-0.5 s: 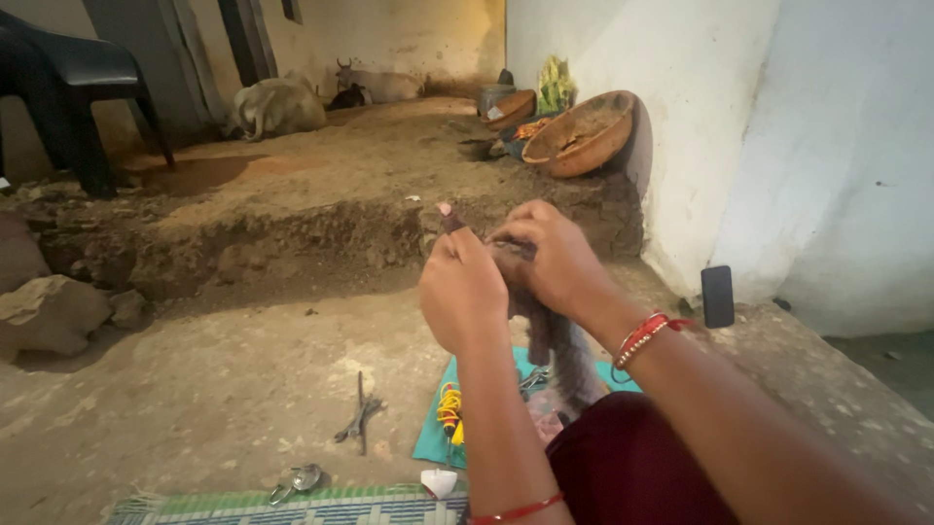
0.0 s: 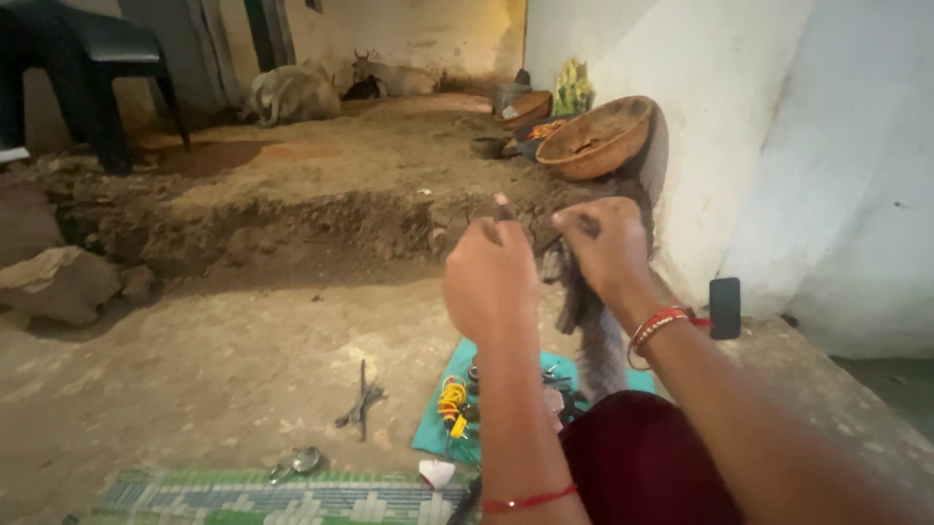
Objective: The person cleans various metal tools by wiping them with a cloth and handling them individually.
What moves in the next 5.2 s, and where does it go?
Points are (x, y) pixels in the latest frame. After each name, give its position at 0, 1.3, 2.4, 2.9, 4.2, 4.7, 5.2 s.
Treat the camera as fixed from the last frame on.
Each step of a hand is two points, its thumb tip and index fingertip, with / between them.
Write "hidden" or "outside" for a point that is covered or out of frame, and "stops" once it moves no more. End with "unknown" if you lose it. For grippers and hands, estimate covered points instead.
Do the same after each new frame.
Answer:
grey checked cloth: (593, 314) (593, 314) (532, 397) (542, 468) outside (466, 492) (563, 401)
long thin metal rod: hidden (477, 339) (445, 265) (426, 352) (328, 403) stops
left hand: (502, 215)/(504, 234) (553, 267)/(546, 263) (426, 260)/(415, 258) (285, 326)/(281, 317) (336, 426)/(338, 428) (333, 425)/(330, 430) (371, 418)/(367, 421)
right hand: (559, 221)/(569, 215) (594, 204)/(594, 213) (509, 323)/(506, 322) (503, 399)/(500, 403) (469, 479)/(489, 469) (494, 449)/(488, 428) (514, 375)/(508, 363)

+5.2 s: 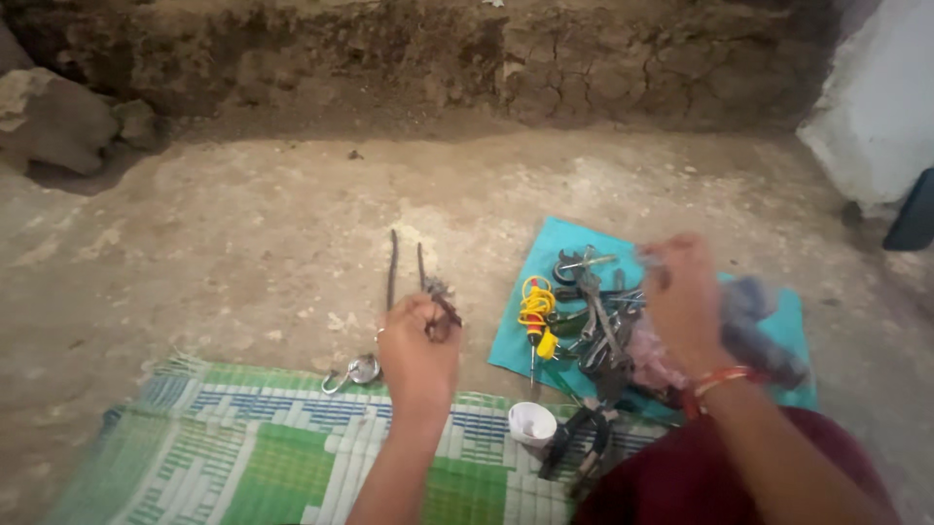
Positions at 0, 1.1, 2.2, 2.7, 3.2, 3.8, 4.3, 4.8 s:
grey checked cloth: (741, 324) (667, 341) (498, 367) (475, 385) (458, 410) (483, 341) (719, 376) outside
large open-ended steel wrench: hidden (552, 331) (478, 299) (465, 285) (444, 293) (474, 214) (739, 112) outside
left hand: (448, 321)/(443, 327) (484, 344)/(480, 316) (428, 293)/(473, 310) (404, 296)/(470, 323) (375, 305)/(449, 309) (395, 220)/(477, 239) (634, 4)/(621, 199) outside/(867, 18)
right hand: (652, 269)/(646, 251) (572, 357)/(572, 329) (477, 295)/(490, 276) (458, 336)/(457, 314) (435, 361)/(426, 335) (457, 270)/(471, 244) (708, 208)/(733, 143) outside

